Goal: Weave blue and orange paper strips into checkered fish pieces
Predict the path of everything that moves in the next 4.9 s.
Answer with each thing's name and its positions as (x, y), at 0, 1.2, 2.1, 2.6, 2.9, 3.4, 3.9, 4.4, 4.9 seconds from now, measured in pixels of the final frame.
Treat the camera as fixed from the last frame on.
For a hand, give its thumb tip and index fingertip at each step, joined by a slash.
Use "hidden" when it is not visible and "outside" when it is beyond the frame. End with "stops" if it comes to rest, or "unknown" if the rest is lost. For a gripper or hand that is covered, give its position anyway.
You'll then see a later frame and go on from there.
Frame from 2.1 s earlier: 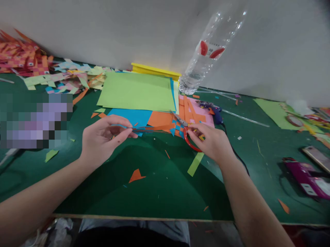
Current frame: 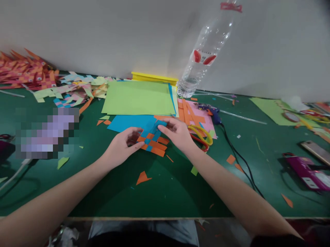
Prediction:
blue and orange woven paper piece: (151, 139) (152, 150) (148, 149) (148, 149) (149, 151) (148, 151) (148, 151) (146, 149) (146, 149)
left hand: (147, 142)/(143, 133) (150, 148)/(135, 153) (145, 145)/(135, 151) (145, 145)/(134, 151) (149, 148)/(142, 152) (148, 146)/(137, 151) (149, 147)/(143, 152) (145, 145)/(138, 151) (146, 145)/(138, 150)
right hand: (158, 127)/(157, 123) (159, 137)/(155, 127) (154, 148)/(151, 147) (156, 141)/(153, 142) (155, 143)/(151, 145) (156, 141)/(152, 141) (156, 141)/(151, 142) (154, 145)/(150, 147) (153, 145)/(149, 146)

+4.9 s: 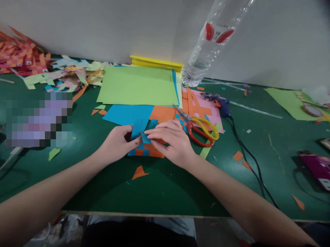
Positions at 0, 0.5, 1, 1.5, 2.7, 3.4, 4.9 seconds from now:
left hand: (143, 138)/(135, 143) (146, 141)/(138, 146) (148, 141)/(139, 147) (147, 142)/(138, 149) (148, 141)/(142, 147) (145, 138)/(138, 146) (146, 136)/(143, 141)

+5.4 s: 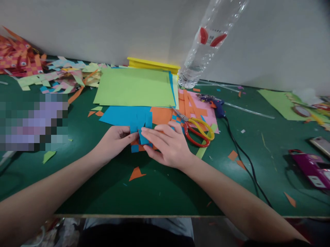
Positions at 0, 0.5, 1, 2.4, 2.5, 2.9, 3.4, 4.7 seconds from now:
blue and orange woven paper piece: (140, 138) (145, 141) (144, 143) (144, 143) (144, 143) (144, 144) (144, 145) (133, 127)
left hand: (142, 135)/(139, 141) (141, 137)/(136, 146) (146, 145)/(144, 143) (145, 144)/(143, 141) (145, 143)/(143, 142) (145, 143)/(142, 144) (146, 143)/(141, 146) (133, 123)/(133, 123)
right hand: (145, 146)/(141, 135) (152, 132)/(157, 136) (149, 138)/(156, 141) (150, 140)/(153, 143) (149, 140)/(152, 143) (149, 141)/(151, 144) (148, 142)/(151, 146) (153, 136)/(148, 134)

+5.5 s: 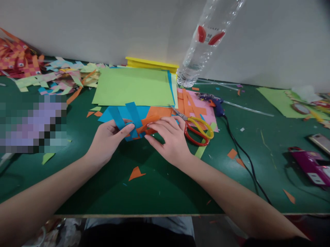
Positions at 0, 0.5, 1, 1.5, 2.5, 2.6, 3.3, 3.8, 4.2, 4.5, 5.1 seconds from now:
blue and orange woven paper piece: (133, 126) (133, 126) (134, 125) (135, 127) (136, 131) (136, 131) (139, 138) (141, 140) (141, 141) (141, 142) (137, 132)
left hand: (134, 124)/(134, 124) (135, 125)/(135, 124) (130, 121)/(130, 120) (131, 122)/(131, 122) (140, 134)/(136, 134) (140, 135)/(136, 135) (144, 143)/(140, 142) (144, 146)/(141, 145) (144, 149)/(139, 148) (144, 149)/(139, 149) (141, 135)/(133, 139)
right hand: (146, 136)/(147, 129) (145, 136)/(146, 130) (159, 124)/(160, 114) (154, 129)/(155, 134) (151, 136)/(150, 132) (151, 138)/(148, 133) (148, 147)/(148, 146) (149, 149)/(148, 146) (149, 151)/(148, 148) (150, 153)/(151, 150) (151, 133)/(151, 123)

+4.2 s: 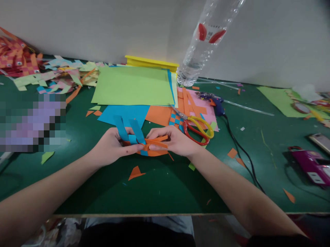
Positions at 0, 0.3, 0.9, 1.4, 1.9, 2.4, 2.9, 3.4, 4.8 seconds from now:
blue and orange woven paper piece: (141, 141) (141, 141) (137, 131) (135, 144) (148, 140) (146, 148) stops
left hand: (143, 148)/(138, 148) (143, 149)/(139, 148) (141, 134)/(132, 138) (136, 139)/(142, 142) (148, 165)/(154, 136) (145, 147)/(143, 143) (145, 146)/(143, 149) (144, 145)/(143, 149) (145, 144)/(142, 145)
right hand: (149, 151)/(148, 147) (149, 153)/(151, 150) (150, 133)/(150, 122) (155, 123)/(157, 140) (154, 126)/(164, 132) (149, 140)/(148, 138) (147, 142)/(147, 138) (147, 141)/(149, 142) (146, 140)/(146, 141)

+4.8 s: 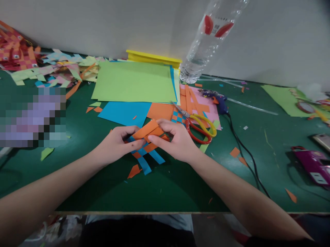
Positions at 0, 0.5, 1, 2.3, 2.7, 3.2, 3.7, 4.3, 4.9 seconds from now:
blue and orange woven paper piece: (145, 145) (144, 146) (142, 146) (142, 144) (141, 145) (141, 144) (142, 144) (141, 144) (143, 137)
left hand: (147, 142)/(143, 143) (146, 141)/(145, 141) (147, 140)/(144, 141) (145, 138)/(143, 139) (145, 139)/(142, 140) (144, 137)/(144, 139) (144, 134)/(145, 139) (142, 131)/(139, 142) (142, 130)/(141, 136)
right hand: (148, 138)/(149, 139) (148, 137)/(150, 139) (148, 140)/(150, 144) (148, 137)/(149, 138) (147, 140)/(151, 145) (146, 138)/(148, 144) (149, 138)/(147, 142) (149, 140)/(145, 142) (150, 135)/(156, 112)

